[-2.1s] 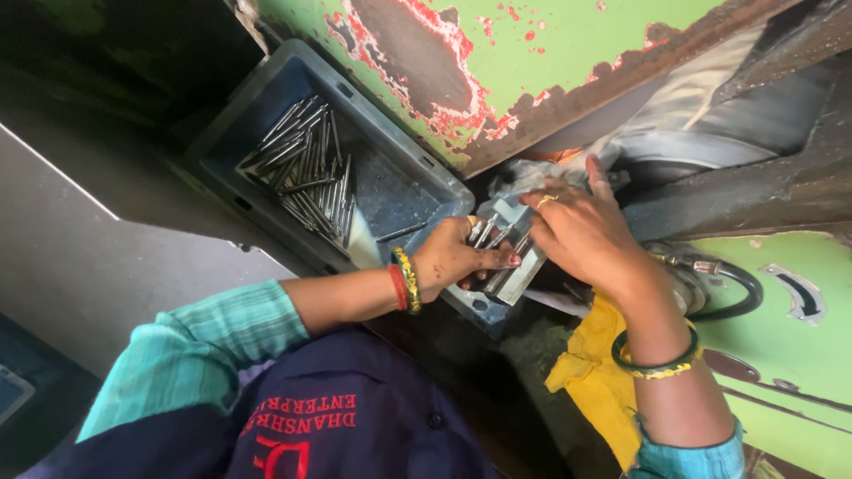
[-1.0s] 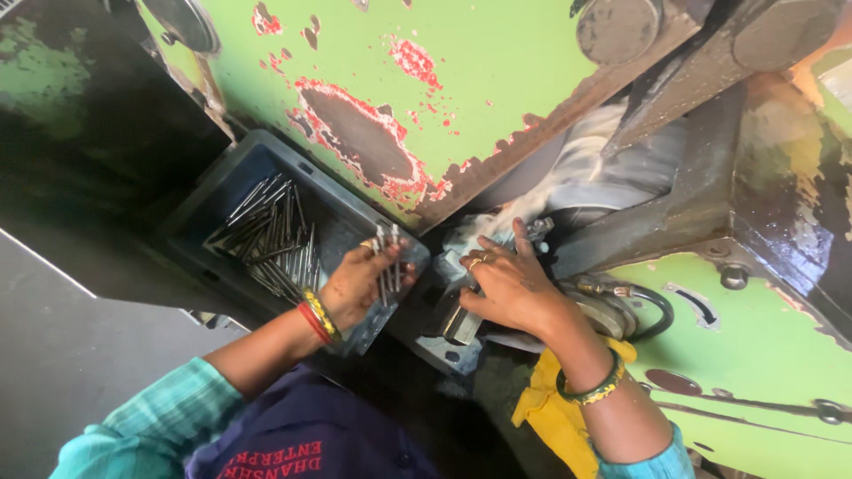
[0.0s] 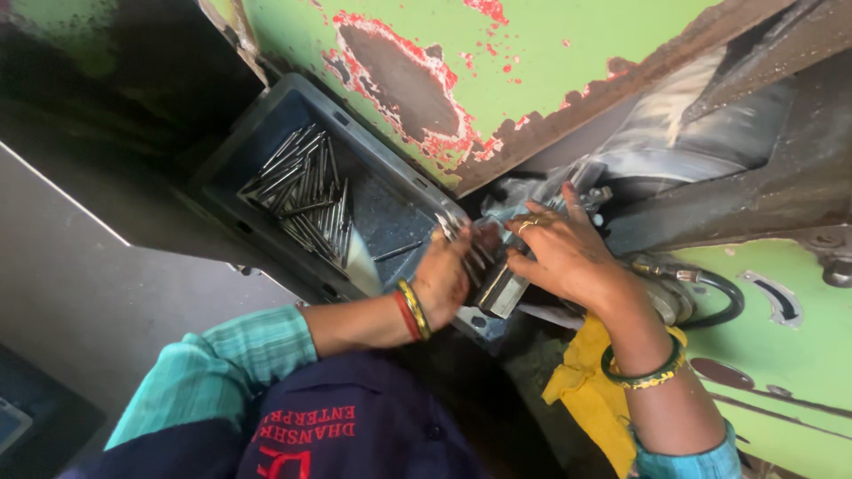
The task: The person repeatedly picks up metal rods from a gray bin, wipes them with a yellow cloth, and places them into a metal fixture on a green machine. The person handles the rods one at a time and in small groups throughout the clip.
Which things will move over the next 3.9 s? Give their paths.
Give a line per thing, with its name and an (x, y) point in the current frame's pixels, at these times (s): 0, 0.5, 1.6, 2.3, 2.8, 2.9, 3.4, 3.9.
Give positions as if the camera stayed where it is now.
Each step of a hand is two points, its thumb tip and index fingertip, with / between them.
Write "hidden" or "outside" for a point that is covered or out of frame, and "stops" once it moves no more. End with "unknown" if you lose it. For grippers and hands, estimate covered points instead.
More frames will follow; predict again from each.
bunch of steel rods: (462, 247) (472, 249) (439, 233) (474, 255) (478, 245) (482, 242) (453, 237) (493, 282)
left hand: (465, 228)/(472, 223) (495, 264)/(493, 257) (443, 225)/(456, 221) (485, 258)/(487, 257) (502, 268)/(496, 260) (502, 269)/(496, 259) (460, 253)/(468, 226) (476, 296)/(480, 271)
right hand: (512, 259)/(514, 225) (520, 242)/(514, 222) (507, 268)/(521, 232) (517, 252)/(521, 235) (497, 259)/(504, 202) (481, 293)/(497, 192) (499, 275)/(516, 209) (510, 259)/(513, 216)

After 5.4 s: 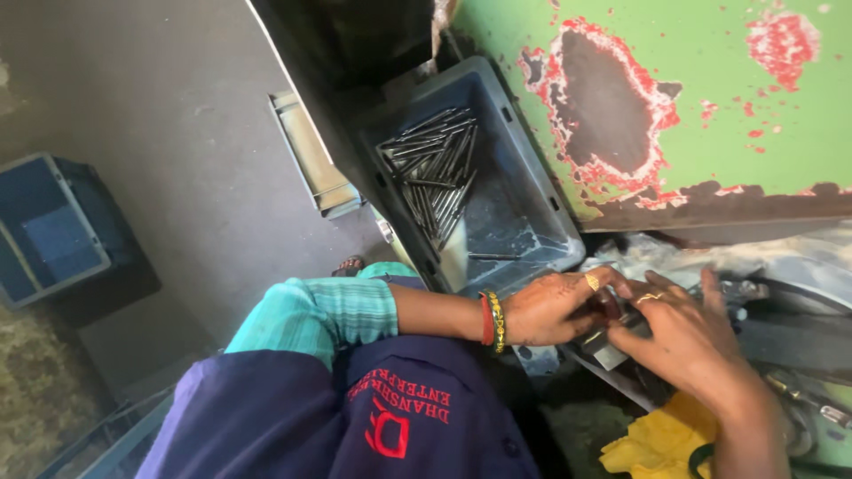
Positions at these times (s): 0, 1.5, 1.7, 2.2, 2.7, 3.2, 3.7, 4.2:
left hand: (601, 319)/(620, 289) (414, 212)/(410, 191) (348, 168)/(344, 149) (220, 8)/outside outside outside (382, 4)/outside (413, 12)/outside
right hand: (614, 331)/(629, 293) (667, 281)/(655, 268) (673, 277)/(661, 264) (543, 225)/(539, 207) (472, 183)/(467, 177) (488, 222)/(486, 217) (484, 232)/(484, 230) (480, 218)/(484, 212)

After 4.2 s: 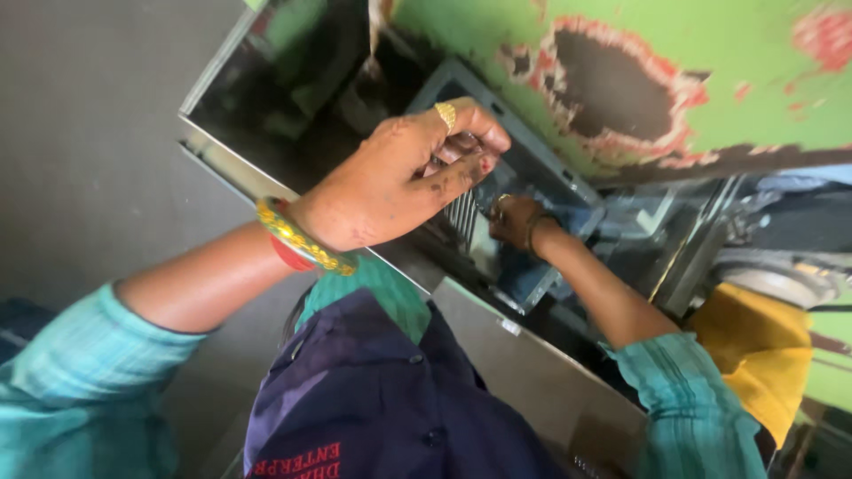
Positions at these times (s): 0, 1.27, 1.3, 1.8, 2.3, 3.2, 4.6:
bunch of steel rods: hidden (479, 153) (483, 153) (462, 184) (436, 163) (444, 151) (442, 137)
left hand: (482, 169)/(494, 143) (517, 168)/(528, 166) (518, 167)/(530, 165) (491, 192)/(520, 178) (481, 154)/(507, 167) (492, 139)/(524, 164) (461, 111)/(497, 104)
right hand: (495, 225)/(494, 215) (466, 172)/(476, 163) (465, 177)/(476, 163) (482, 180)/(503, 157) (489, 181)/(509, 176) (485, 179)/(501, 174) (480, 175)/(482, 184)

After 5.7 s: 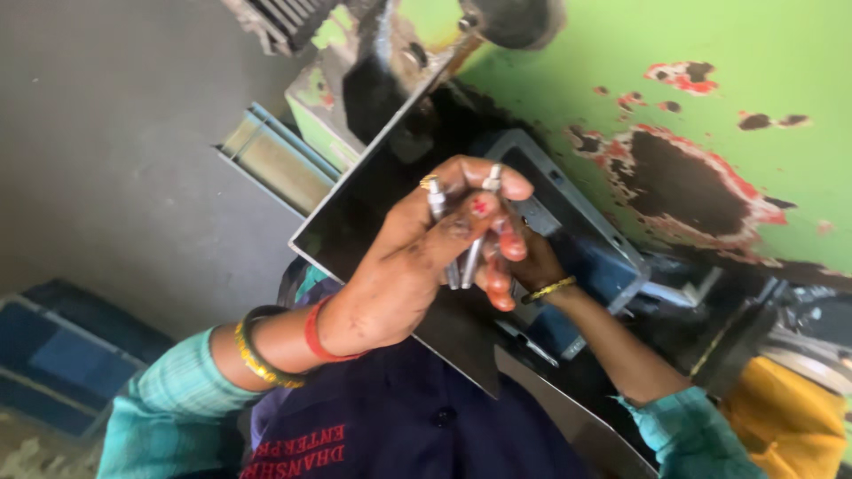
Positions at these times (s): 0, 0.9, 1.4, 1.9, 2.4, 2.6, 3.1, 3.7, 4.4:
bunch of steel rods: (462, 230) (501, 203) (482, 233) (462, 207) (502, 190) (482, 160) (494, 172) (440, 247) (472, 208)
handful of steel rods: hidden (524, 244) (550, 234) (559, 238) (543, 226) (565, 222) (542, 237) (488, 247) (527, 248)
left hand: (483, 202)/(517, 193) (531, 220)/(543, 206) (524, 230)/(501, 238) (494, 216)/(515, 197) (543, 218)/(525, 216) (516, 190)/(503, 192) (521, 172)/(518, 189) (464, 254)/(462, 265) (501, 206)/(492, 210)
right hand: (499, 242)/(482, 244) (518, 249)/(509, 245) (543, 264)/(526, 239) (568, 231)/(535, 232) (528, 242)/(521, 239) (542, 231)/(532, 235) (540, 225)/(525, 217) (481, 251)/(472, 239) (530, 243)/(508, 224)

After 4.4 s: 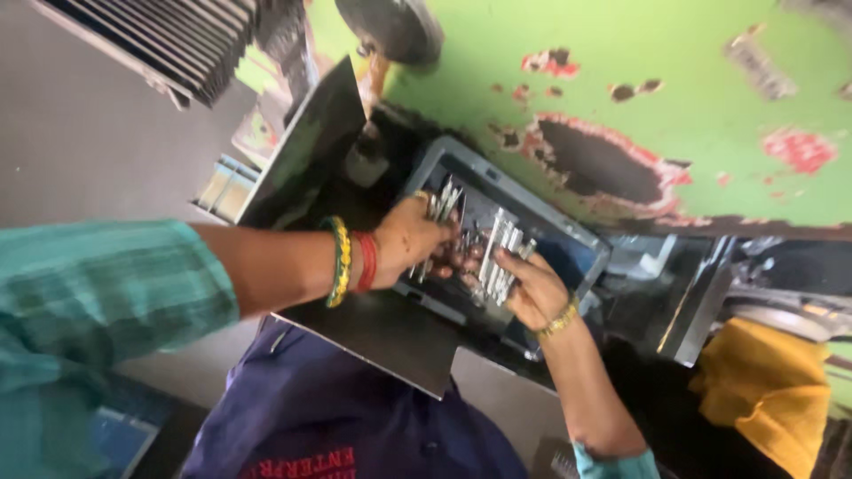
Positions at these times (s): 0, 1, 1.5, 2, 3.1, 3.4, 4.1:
bunch of steel rods: (437, 224) (457, 247) (450, 233) (450, 242) (395, 234) (382, 235) (374, 234)
handful of steel rods: (501, 257) (522, 279) (554, 257) (479, 281) hidden hidden hidden
left hand: (462, 217)/(456, 223) (492, 245)/(469, 214) (486, 224)/(483, 238) (492, 206)/(504, 237) (421, 234)/(431, 233) (408, 232)/(415, 227) (411, 226)/(413, 217)
right hand: (501, 251)/(479, 237) (517, 272)/(497, 251) (539, 262)/(537, 240) (496, 273)/(466, 268) (465, 235)/(473, 206) (463, 212)/(475, 199) (503, 222)/(504, 221)

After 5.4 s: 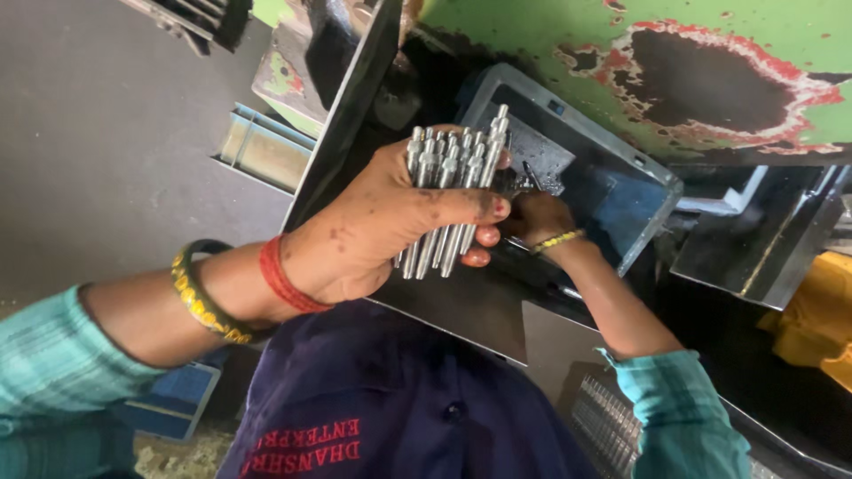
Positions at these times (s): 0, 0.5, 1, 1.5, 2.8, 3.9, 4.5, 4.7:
bunch of steel rods: (449, 200) (464, 210) (476, 221) (443, 219) outside (720, 249) (697, 227) (656, 216)
left hand: (501, 205)/(507, 169) (511, 217)/(514, 186) (527, 230)/(527, 198) (491, 196)/(486, 199) outside (750, 269)/(728, 248) (737, 226)/(718, 217) (679, 216)/(672, 210)
right hand: (500, 225)/(511, 214) (503, 208)/(508, 204) (469, 206)/(464, 203) (518, 203)/(507, 201) outside outside outside (747, 303)/(747, 246)

